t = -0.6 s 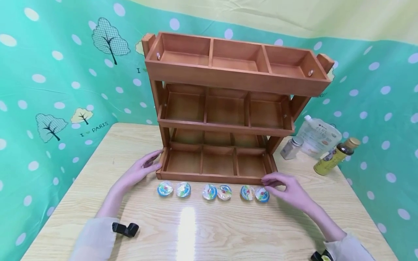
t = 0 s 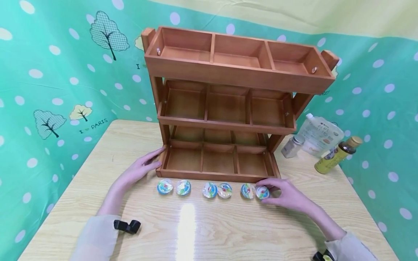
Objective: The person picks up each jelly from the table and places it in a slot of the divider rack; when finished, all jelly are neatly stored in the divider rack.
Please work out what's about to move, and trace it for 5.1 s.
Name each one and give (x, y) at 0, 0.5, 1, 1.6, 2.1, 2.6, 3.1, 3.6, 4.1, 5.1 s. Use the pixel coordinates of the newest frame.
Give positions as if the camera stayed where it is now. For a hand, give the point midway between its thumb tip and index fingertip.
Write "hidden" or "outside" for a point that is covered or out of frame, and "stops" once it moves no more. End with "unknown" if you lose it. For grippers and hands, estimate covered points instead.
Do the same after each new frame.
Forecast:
small jelly cup with blue lid: (262, 193) (262, 193) (268, 190) (246, 164) (216, 153) (199, 145) (191, 147) (190, 152) stops
right hand: (258, 195) (257, 196) (263, 194) (241, 168) (209, 156) (193, 148) (185, 149) (185, 154) (186, 153) (216, 157)

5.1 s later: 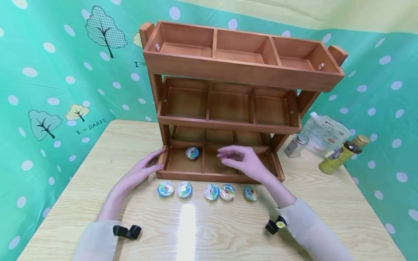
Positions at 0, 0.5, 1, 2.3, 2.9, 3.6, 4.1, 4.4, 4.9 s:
small jelly cup with blue lid: (251, 193) (251, 193) (251, 192) (252, 185) (224, 166) (184, 158) (176, 157) stops
right hand: (218, 158) (237, 180) (247, 194) (248, 189) (217, 169) (178, 161) (170, 160) stops

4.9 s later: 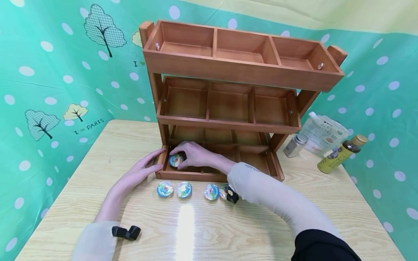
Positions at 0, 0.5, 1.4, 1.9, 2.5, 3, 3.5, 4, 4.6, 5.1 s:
small jelly cup with blue lid: (225, 192) (225, 192) (225, 192) (225, 192) (227, 192) (228, 193) (228, 193) (234, 184) (225, 155) (218, 148)
right hand: (169, 162) (177, 154) (216, 169) (223, 185) (222, 195) (222, 196) (223, 197) (228, 188) (220, 158) (213, 149)

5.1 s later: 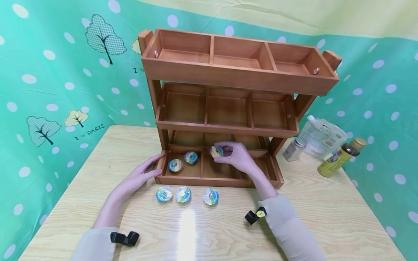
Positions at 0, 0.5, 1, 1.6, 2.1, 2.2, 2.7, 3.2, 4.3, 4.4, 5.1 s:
small jelly cup with blue lid: (217, 152) (212, 154) (211, 157) stops
right hand: (212, 153) (207, 156) (206, 158) (206, 160) (206, 160) (206, 160) (216, 158) (217, 164) (206, 198) (205, 200) (205, 202)

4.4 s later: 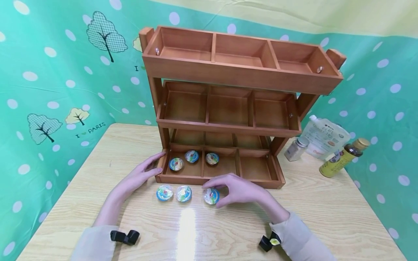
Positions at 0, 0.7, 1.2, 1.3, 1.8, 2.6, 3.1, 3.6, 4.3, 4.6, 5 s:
small jelly cup with blue lid: (211, 196) (211, 197) (212, 193) (213, 191) (224, 171) (227, 165) stops
right hand: (206, 199) (206, 201) (206, 198) (207, 196) (218, 175) (221, 168) (220, 169) (221, 169) (221, 168) (222, 163) (213, 156)

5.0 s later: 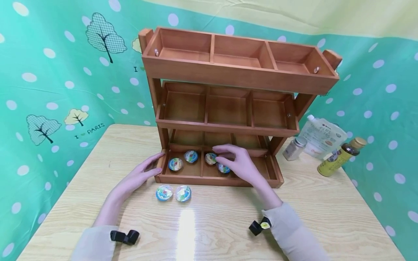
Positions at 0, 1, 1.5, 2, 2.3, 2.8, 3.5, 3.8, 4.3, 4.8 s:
small jelly cup with blue lid: (183, 194) (183, 194) (183, 194) (183, 194) (183, 194) (190, 189) (235, 166) (247, 162) (249, 164) (247, 168)
right hand: (212, 155) (179, 184) (176, 194) (176, 197) (176, 197) (183, 192) (229, 168) (242, 164) (246, 166) (243, 170)

